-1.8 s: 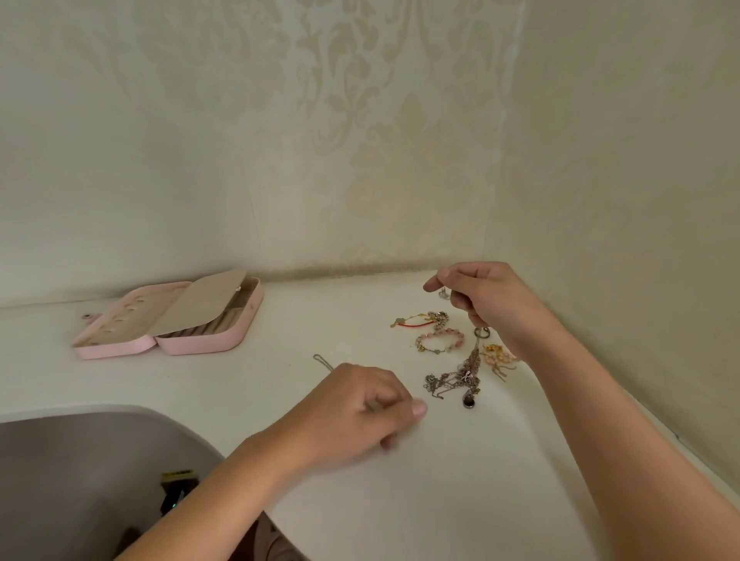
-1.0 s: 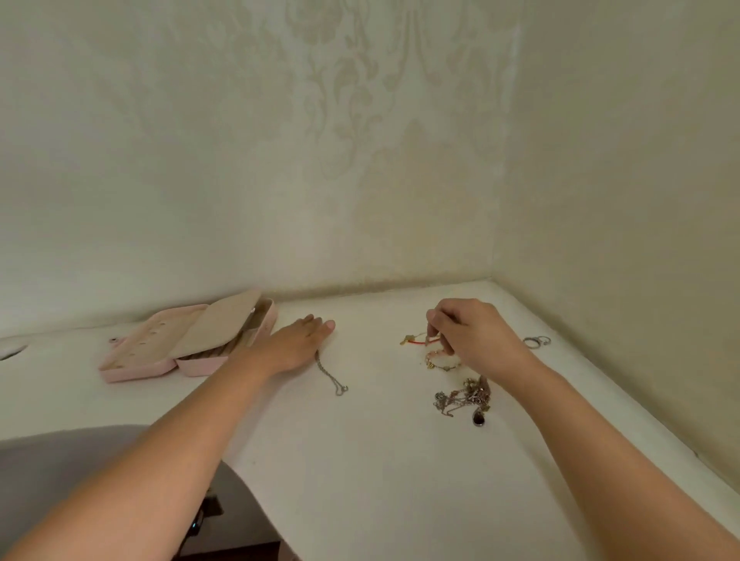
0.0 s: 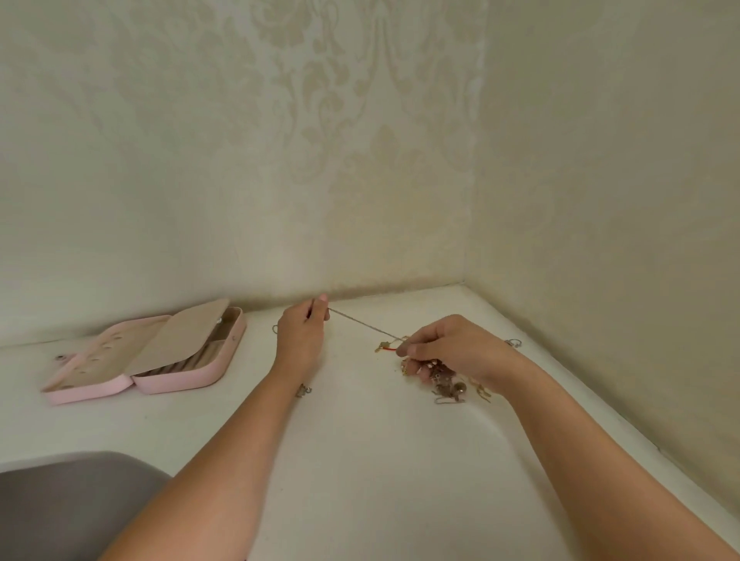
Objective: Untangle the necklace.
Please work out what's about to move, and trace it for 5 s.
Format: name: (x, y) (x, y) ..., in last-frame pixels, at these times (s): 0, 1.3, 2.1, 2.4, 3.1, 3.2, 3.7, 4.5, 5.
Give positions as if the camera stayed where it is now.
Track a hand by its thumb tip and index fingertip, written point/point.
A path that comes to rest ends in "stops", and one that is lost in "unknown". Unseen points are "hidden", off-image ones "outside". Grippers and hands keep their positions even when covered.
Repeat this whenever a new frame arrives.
tangled bunch of necklaces: (443, 379) (404, 366) (386, 347) (377, 355) (396, 366) (400, 368) (390, 367) (386, 367) (381, 366)
left hand: (321, 294)/(325, 323) (389, 335)/(401, 330) (366, 306)/(370, 310) (366, 302)/(368, 307) (382, 326)/(391, 314) (389, 334)/(399, 318) (392, 336)/(396, 337) (386, 324)/(370, 341) (389, 315)/(377, 333)
right hand: (406, 352)/(399, 360) (396, 339)/(387, 335) (443, 319)/(439, 330) (378, 345)/(392, 349) (394, 336)/(391, 338) (391, 332)/(392, 340) (394, 351)/(390, 333) (389, 353)/(383, 356) (383, 347)/(378, 349)

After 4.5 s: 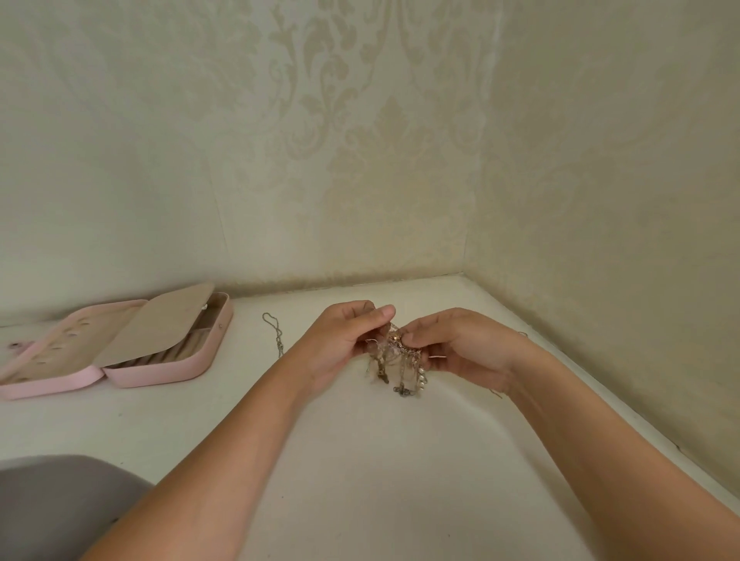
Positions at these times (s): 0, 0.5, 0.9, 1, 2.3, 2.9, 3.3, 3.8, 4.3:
tangled bunch of necklaces: (395, 360) (390, 359) (389, 362) (393, 361) (395, 340) (378, 334) (388, 330) (384, 347) (389, 353)
left hand: (397, 314)/(379, 331) (400, 303)/(384, 323) (402, 320)/(396, 326) (403, 324)/(398, 321) (396, 310)/(392, 314) (381, 300)/(377, 303) (380, 296)/(372, 310) (385, 302)/(389, 309) (401, 327)/(407, 325)
right hand: (399, 344)/(394, 348) (392, 338)/(388, 340) (391, 326)/(391, 327) (393, 323)/(392, 324) (408, 301)/(407, 324) (397, 318)/(396, 319) (401, 293)/(409, 311) (394, 317)/(388, 318) (397, 304)/(395, 324)

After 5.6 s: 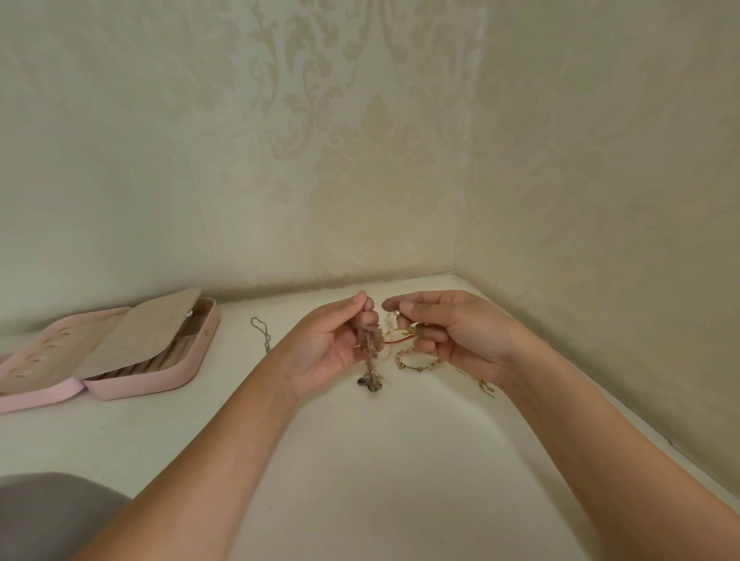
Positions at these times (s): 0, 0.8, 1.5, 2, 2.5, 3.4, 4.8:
tangled bunch of necklaces: (370, 349) (396, 345) (399, 353) (393, 381) (384, 369) (387, 379) (399, 360)
left hand: (367, 296)/(373, 308) (390, 316)/(389, 319) (398, 325)/(404, 328) (404, 354)/(408, 353) (389, 322)/(392, 336) (400, 346)/(388, 355) (399, 338)/(398, 337)
right hand: (396, 310)/(380, 311) (421, 289)/(399, 270) (403, 315)/(378, 287) (410, 320)/(403, 312) (384, 327)/(388, 342) (390, 338)/(387, 345) (408, 308)/(403, 317)

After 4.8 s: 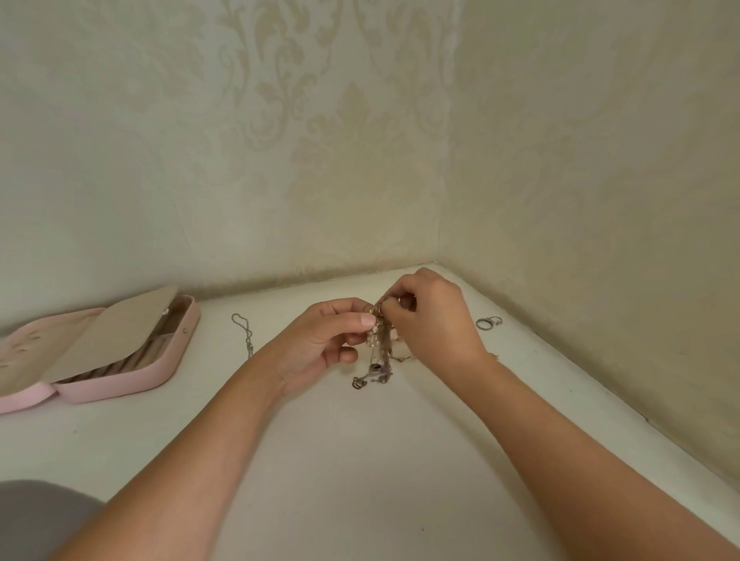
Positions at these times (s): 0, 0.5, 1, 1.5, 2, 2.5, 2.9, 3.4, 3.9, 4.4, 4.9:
tangled bunch of necklaces: (379, 349) (373, 328) (358, 333) (366, 339) (361, 355) (370, 353) (368, 354) (367, 355) (361, 353) (360, 361) (352, 364)
left hand: (377, 327)/(378, 327) (358, 310)/(355, 306) (365, 290)/(345, 312) (360, 287)/(362, 314) (382, 308)/(384, 322) (376, 314)/(382, 319) (371, 311)/(375, 311) (369, 306)/(373, 316) (368, 301)/(370, 313) (370, 304)/(368, 318) (370, 302)/(365, 323)
right hand: (388, 297)/(383, 306) (373, 291)/(374, 298) (369, 301)/(365, 305) (372, 308)/(364, 317) (392, 293)/(393, 293) (394, 283)/(390, 293) (395, 288)/(399, 277) (376, 321)/(372, 315) (367, 331)/(376, 315) (361, 330)/(365, 324) (358, 327)/(364, 328)

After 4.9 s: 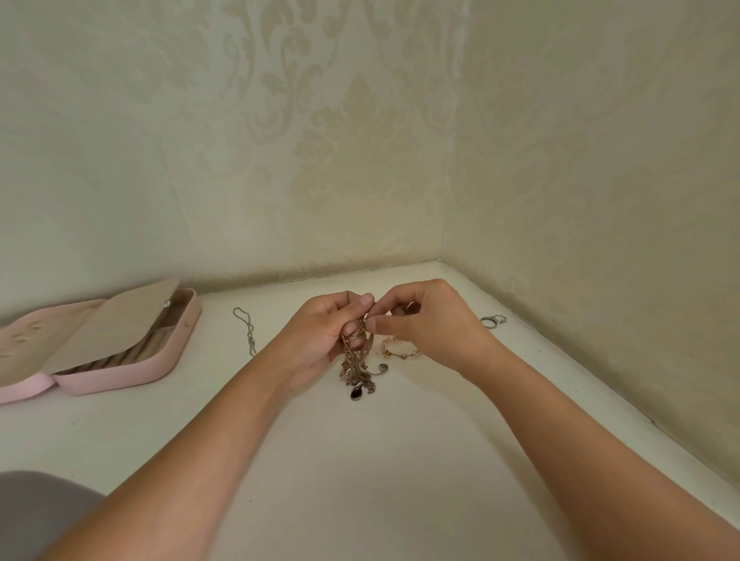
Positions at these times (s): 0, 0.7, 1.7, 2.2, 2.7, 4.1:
tangled bunch of necklaces: (356, 360) (350, 356) (358, 338) (357, 341) (347, 337) (342, 335)
gold necklace with pearl beads: hidden hidden hidden hidden (427, 273) (382, 301)
left hand: (374, 297)/(369, 319) (371, 292)/(368, 313) (381, 298)/(379, 309) (372, 283)/(372, 320) (338, 272)/(334, 294) (367, 300)/(358, 301)
right hand: (363, 323)/(368, 324) (380, 296)/(378, 302) (406, 278)/(402, 270) (390, 302)/(390, 307) (459, 243)/(447, 251) (396, 288)/(388, 304)

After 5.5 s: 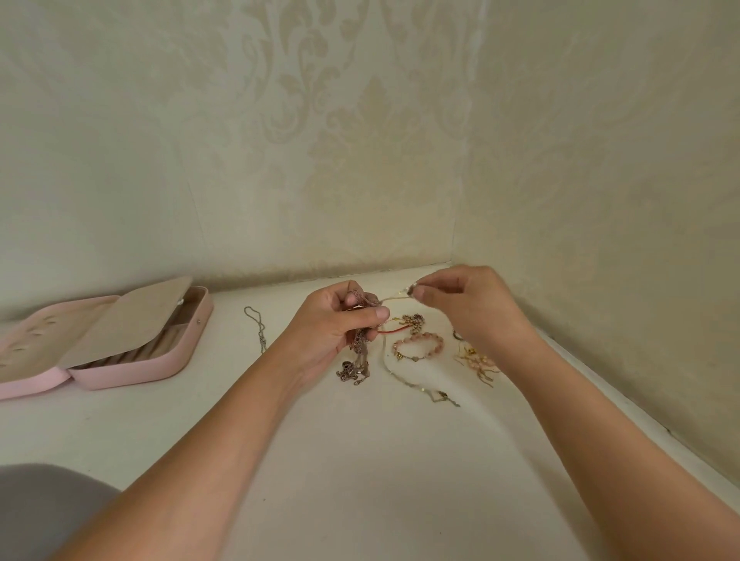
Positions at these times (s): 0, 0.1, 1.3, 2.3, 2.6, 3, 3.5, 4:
tangled bunch of necklaces: (357, 353) (355, 354) (367, 365) (367, 365) (367, 365) (367, 365) (367, 365) (362, 359)
gold necklace with pearl beads: (393, 359) (393, 335) (466, 312) (306, 342) (304, 344) (314, 349) (314, 349) hidden
pink beaded bracelet: (417, 346) (417, 346) (417, 346) (417, 346) (417, 346) (444, 338) (460, 339) (476, 341)
red cord charm bracelet: (401, 324) (401, 324) (401, 324) (401, 324) (401, 324) (413, 317) (442, 314) (444, 317)
left hand: (389, 315)/(349, 307) (390, 319)/(348, 309) (447, 319)/(421, 308) (309, 295)/(278, 306) (307, 293)/(300, 294) (317, 332)/(289, 304) (299, 329)/(272, 310) (328, 329)/(309, 304)
right hand: (413, 283)/(409, 288) (432, 270)/(426, 281) (482, 231)/(471, 249) (320, 365)/(313, 370) (319, 375)/(300, 368) (365, 345)/(366, 318) (386, 340)/(406, 311) (363, 359)/(360, 342)

